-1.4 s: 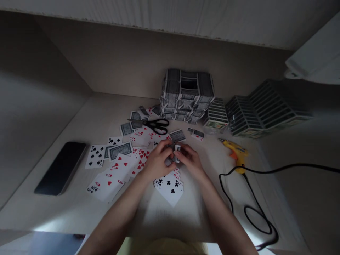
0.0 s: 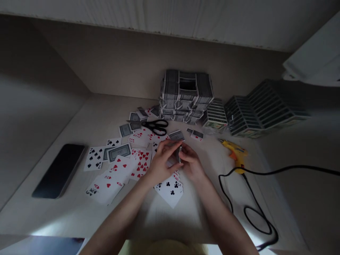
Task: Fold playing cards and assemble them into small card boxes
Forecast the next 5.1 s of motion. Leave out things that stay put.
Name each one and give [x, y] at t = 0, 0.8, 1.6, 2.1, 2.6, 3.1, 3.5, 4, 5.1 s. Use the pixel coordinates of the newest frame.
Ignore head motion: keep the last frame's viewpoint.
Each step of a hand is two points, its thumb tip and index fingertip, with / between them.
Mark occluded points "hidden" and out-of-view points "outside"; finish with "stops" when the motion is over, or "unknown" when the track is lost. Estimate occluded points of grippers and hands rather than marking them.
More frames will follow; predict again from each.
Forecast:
folded grey-backed card piece: [177, 154] [174, 145] [172, 145] [173, 146] [173, 145] [175, 150] [173, 156] [173, 157] [182, 139]
left hand: [183, 165]/[180, 143] [173, 156]/[171, 140] [168, 150]/[171, 136] [167, 152]/[175, 138] [167, 152]/[173, 138] [175, 153]/[174, 141] [175, 151]/[172, 150] [175, 151]/[168, 162] [165, 144]/[165, 150]
right hand: [179, 154]/[179, 143] [175, 157]/[183, 135] [176, 149]/[176, 145] [177, 147]/[178, 148] [173, 153]/[174, 142] [176, 148]/[178, 146] [180, 153]/[180, 156] [178, 153]/[176, 162] [182, 143]/[185, 136]

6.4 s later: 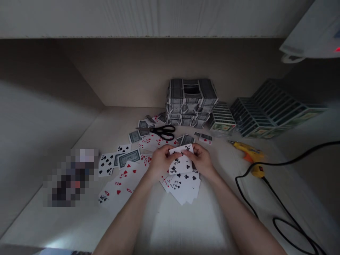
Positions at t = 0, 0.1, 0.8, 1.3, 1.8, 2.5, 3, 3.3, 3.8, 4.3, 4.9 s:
five of clubs card: [181, 159] [182, 158] [172, 144] [172, 148] [171, 149] [171, 149] [171, 149] [171, 149] [172, 150] [173, 153] [184, 150]
four of clubs card: hidden hidden [190, 140] [180, 151] [179, 149] [180, 150] [180, 151] [180, 151] [181, 152] stops
left hand: [180, 154]/[177, 152] [181, 156]/[178, 152] [170, 145]/[165, 140] [175, 146]/[172, 143] [175, 148]/[173, 144] [175, 150]/[174, 145] [176, 150]/[174, 145] [175, 150]/[175, 145] [177, 151]/[176, 146] [174, 152]/[174, 147] [180, 152]/[179, 151]
right hand: [185, 152]/[187, 151] [187, 149]/[189, 148] [195, 141]/[193, 141] [183, 150]/[181, 149] [184, 148]/[184, 150] [184, 149]/[182, 149] [183, 150]/[181, 147] [183, 151]/[182, 148] [182, 152]/[183, 149] stops

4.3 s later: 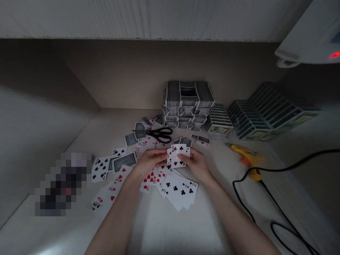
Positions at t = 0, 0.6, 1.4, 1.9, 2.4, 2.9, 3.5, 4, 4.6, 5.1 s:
five of clubs card: [169, 157] [180, 154] [180, 155] [180, 156] [180, 157] [179, 158] [179, 156] [178, 156] [181, 151] [180, 153]
left hand: [170, 156]/[170, 150] [176, 156]/[175, 154] [177, 155]/[175, 156] [176, 155]/[173, 157] [173, 151]/[171, 160] [173, 150]/[169, 165] [172, 150]/[173, 160] [171, 148]/[170, 161] [175, 154]/[172, 154] [176, 155]/[171, 157]
right hand: [179, 155]/[180, 151] [179, 156]/[179, 154] [179, 157]/[180, 154] [177, 157]/[179, 154] [176, 158]/[178, 156] [177, 160]/[179, 157] [180, 154]/[178, 154] [179, 155]/[177, 156] [184, 150]/[183, 151] [182, 152]/[182, 153]

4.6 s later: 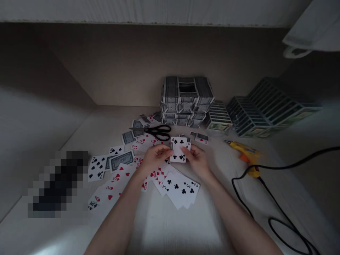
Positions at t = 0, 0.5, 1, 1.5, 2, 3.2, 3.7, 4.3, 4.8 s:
five of clubs card: [180, 149] [179, 151] [178, 151] [177, 152] [177, 151] [184, 153] [184, 151] [188, 153] [189, 153]
four of clubs card: [178, 149] [178, 151] [176, 152] [176, 152] [176, 151] [184, 153] [184, 151] [187, 153] [188, 153]
left hand: [174, 152]/[171, 153] [174, 153]/[169, 156] [173, 149]/[171, 149] [173, 150]/[170, 151] [173, 151]/[168, 152] [177, 159]/[177, 161] [177, 159]/[177, 161] [180, 164]/[184, 163] [182, 163]/[185, 162]
right hand: [183, 149]/[181, 149] [181, 150]/[180, 151] [181, 150]/[180, 152] [180, 151]/[179, 152] [181, 151]/[180, 153] [188, 151]/[189, 139] [188, 151]/[185, 143] [188, 153]/[187, 146] [189, 152]/[188, 146]

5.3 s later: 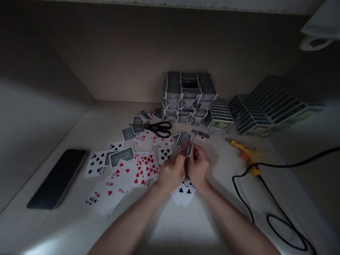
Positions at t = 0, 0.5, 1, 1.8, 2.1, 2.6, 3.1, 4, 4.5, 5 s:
five of clubs card: [190, 149] [181, 145] [186, 146] [185, 145] [185, 145] [180, 150] [179, 151] [179, 151] [177, 152] [177, 153]
four of clubs card: [189, 149] [180, 144] [186, 145] [185, 145] [185, 144] [180, 149] [179, 151] [179, 151] [177, 152] [177, 153]
left hand: [181, 160]/[185, 160] [175, 150]/[173, 153] [181, 157]/[180, 160] [179, 155]/[177, 158] [178, 153]/[176, 156] [176, 147]/[172, 148] [178, 149]/[172, 151] [175, 148]/[176, 146] [172, 147]/[173, 145] [172, 147]/[173, 144]
right hand: [191, 149]/[189, 145] [187, 147]/[183, 145] [189, 150]/[187, 146] [187, 149]/[184, 151] [186, 149]/[185, 153] [188, 140]/[177, 143] [186, 145]/[179, 153] [185, 147]/[181, 144] stops

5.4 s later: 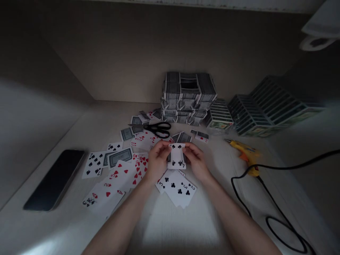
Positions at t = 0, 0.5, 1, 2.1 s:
right hand: [183, 149]/[180, 147] [182, 150]/[181, 148] [184, 153]/[186, 151] [178, 150]/[181, 156]

